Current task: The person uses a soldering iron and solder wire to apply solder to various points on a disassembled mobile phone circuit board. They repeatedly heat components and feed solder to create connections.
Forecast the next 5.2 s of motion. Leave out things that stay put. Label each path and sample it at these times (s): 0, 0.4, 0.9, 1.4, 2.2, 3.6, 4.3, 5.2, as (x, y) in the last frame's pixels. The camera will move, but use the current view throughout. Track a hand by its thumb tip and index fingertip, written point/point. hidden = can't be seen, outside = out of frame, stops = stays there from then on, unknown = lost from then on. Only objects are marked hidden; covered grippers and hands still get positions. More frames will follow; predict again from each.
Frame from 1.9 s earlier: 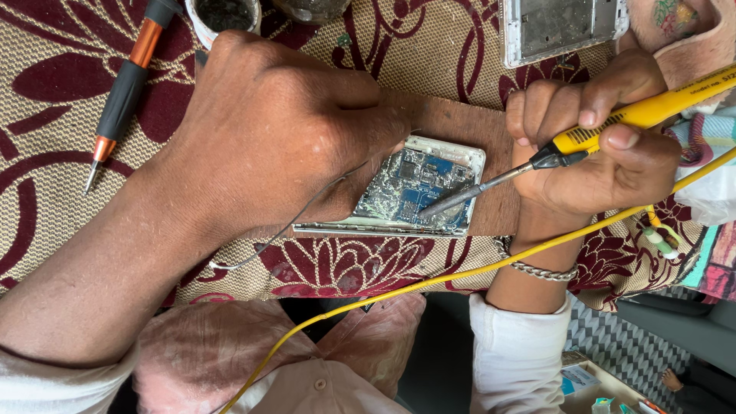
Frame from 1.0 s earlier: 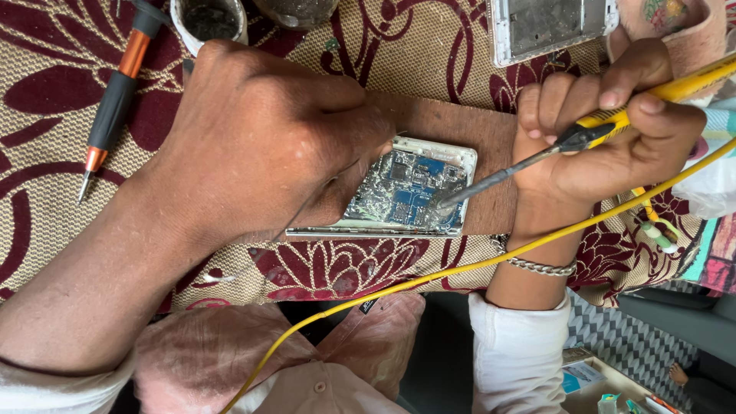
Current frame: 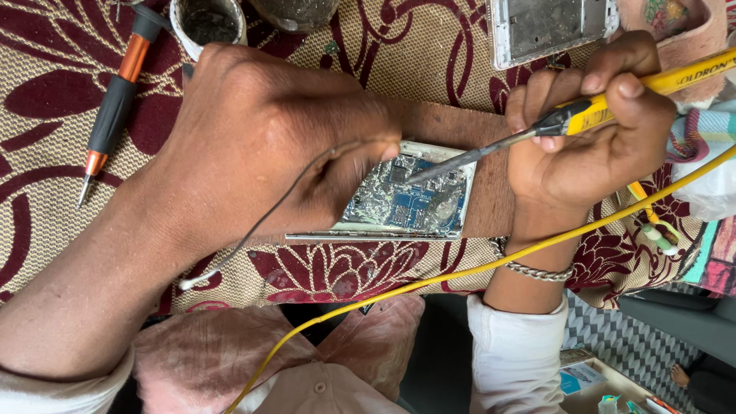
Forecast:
yellow soldering iron: (563, 121) (544, 130) (538, 132) (537, 134) (541, 134) (546, 130) (536, 138) (530, 139)
thin solder wire: (290, 192) (279, 181) (294, 210) (298, 213) (293, 218) (302, 214) stops
left hand: (377, 152)/(379, 145) (378, 123)/(380, 109) (377, 134)/(379, 114) (378, 138)/(378, 118) (371, 147)/(366, 126) (362, 141)/(378, 117) (368, 137)/(381, 115) (372, 142)/(370, 124)
right hand: (632, 82)/(592, 94) (611, 93)/(586, 101) (599, 99)/(575, 104) (599, 101)/(573, 103) (605, 103)/(581, 101) (607, 100)/(578, 99) (596, 109)/(567, 108) (591, 111)/(563, 107)

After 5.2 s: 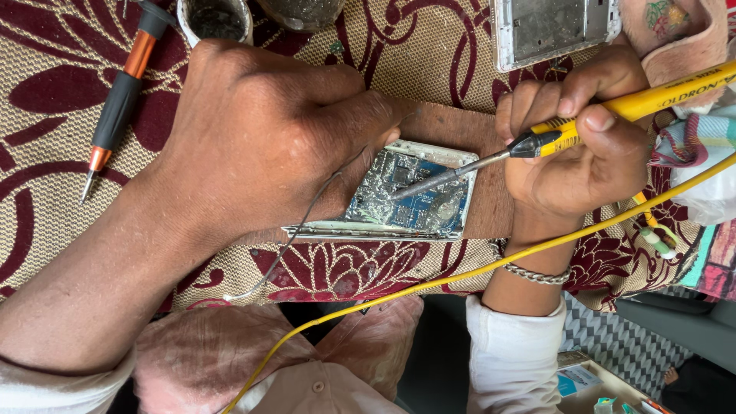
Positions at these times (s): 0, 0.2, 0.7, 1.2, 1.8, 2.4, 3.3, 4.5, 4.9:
yellow soldering iron: (537, 143) (547, 141) (541, 142) (537, 130) (531, 128) (535, 133) (541, 138) (545, 134) (553, 132)
thin solder wire: (307, 214) (310, 214) (311, 214) (315, 214) stops
left hand: (380, 141)/(379, 124) (381, 140)/(381, 120) (374, 138)/(376, 122) (365, 133)/(366, 121) (365, 130)/(369, 122) (375, 124)/(362, 124) (360, 136)/(372, 119) (364, 128)/(365, 118) (357, 125)/(369, 118)
right hand: (601, 116)/(571, 111) (610, 111)/(580, 109) (605, 113)/(574, 114) (605, 100)/(575, 103) (597, 99)/(568, 102) (600, 104)/(571, 103) (605, 109)/(585, 104) (602, 98)/(601, 109) (613, 98)/(606, 108)

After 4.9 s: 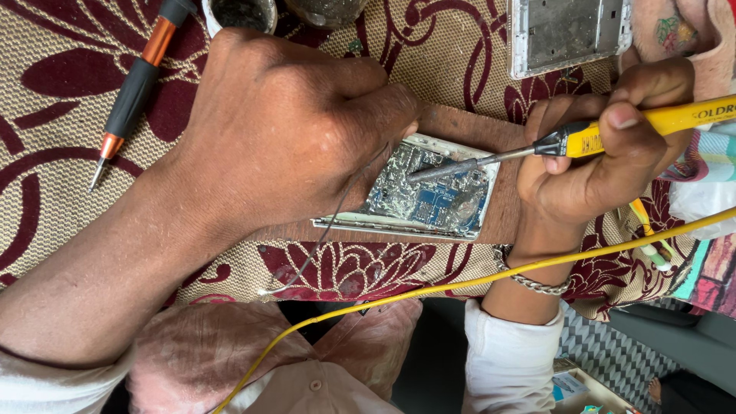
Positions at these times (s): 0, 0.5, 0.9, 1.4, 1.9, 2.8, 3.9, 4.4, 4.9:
yellow soldering iron: (565, 141) (572, 144) (574, 144) (576, 152) (578, 154) (586, 150) (578, 149) (567, 150) (572, 151)
thin solder wire: (336, 213) (319, 205) stops
left hand: (378, 124)/(391, 118) (362, 142)/(393, 120) (373, 133)/(399, 120) (378, 138)/(398, 117) (368, 148)/(396, 119) (380, 139)/(395, 120) (370, 145)/(392, 121) (385, 137)/(395, 120) (391, 132)/(401, 115)
right hand: (626, 111)/(618, 121) (594, 120)/(612, 115) (632, 117)/(618, 130) (637, 122)/(642, 120) (637, 128)/(646, 125) (644, 124)/(652, 117) (644, 120)/(641, 121) (635, 123)/(630, 125) (637, 123)/(639, 121)

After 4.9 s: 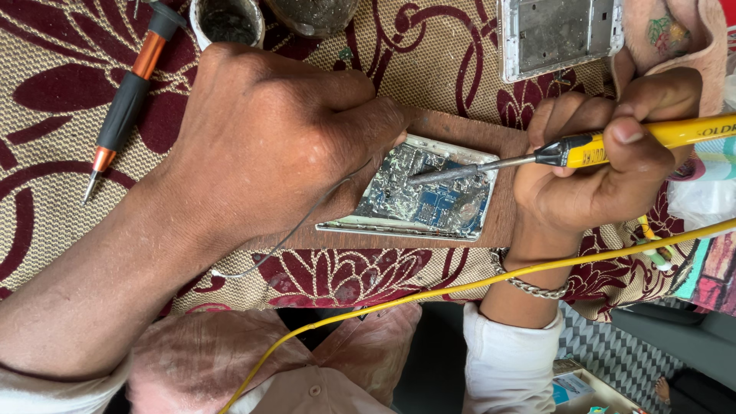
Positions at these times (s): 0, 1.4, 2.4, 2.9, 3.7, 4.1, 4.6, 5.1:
yellow soldering iron: (566, 152) (572, 158) (571, 157) (579, 162) (567, 156) (574, 156) (570, 157) (565, 160)
left hand: (382, 138)/(391, 121) (366, 150)/(391, 123) (372, 148)/(389, 122) (365, 148)/(387, 128) (358, 153)/(396, 122) (357, 150)/(391, 124) (357, 147)/(394, 122) (357, 155)/(389, 123)
right hand: (629, 122)/(631, 120) (630, 136)/(637, 126) (632, 131)/(632, 133) (643, 136)/(637, 133) (634, 132)/(633, 133) (645, 132)/(637, 132) (634, 137)/(636, 131) (626, 147)/(632, 140)

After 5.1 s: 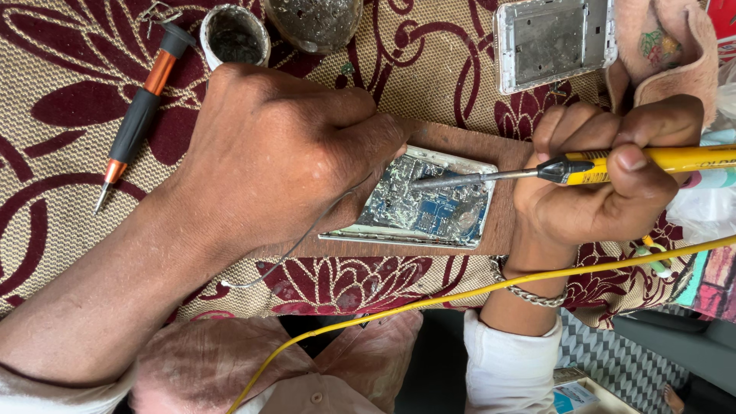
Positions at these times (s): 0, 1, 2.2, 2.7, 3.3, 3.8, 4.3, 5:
right hand: (626, 156)/(632, 149) (630, 152)/(630, 147) (629, 153)/(625, 145) (625, 152)/(619, 131) (624, 146)/(618, 136) (625, 144)/(618, 137) (628, 142)/(626, 141) (630, 138)/(631, 140)

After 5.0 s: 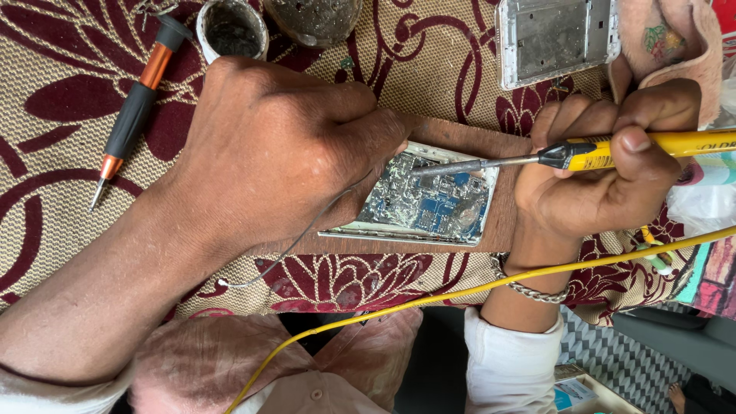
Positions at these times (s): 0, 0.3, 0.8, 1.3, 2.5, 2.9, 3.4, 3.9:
right hand: (630, 134)/(631, 135) (634, 133)/(630, 137) (633, 132)/(629, 133) (636, 132)/(637, 131) (640, 129)/(634, 126) (637, 131)/(635, 135) (637, 130)/(635, 138) (650, 134)/(636, 134)

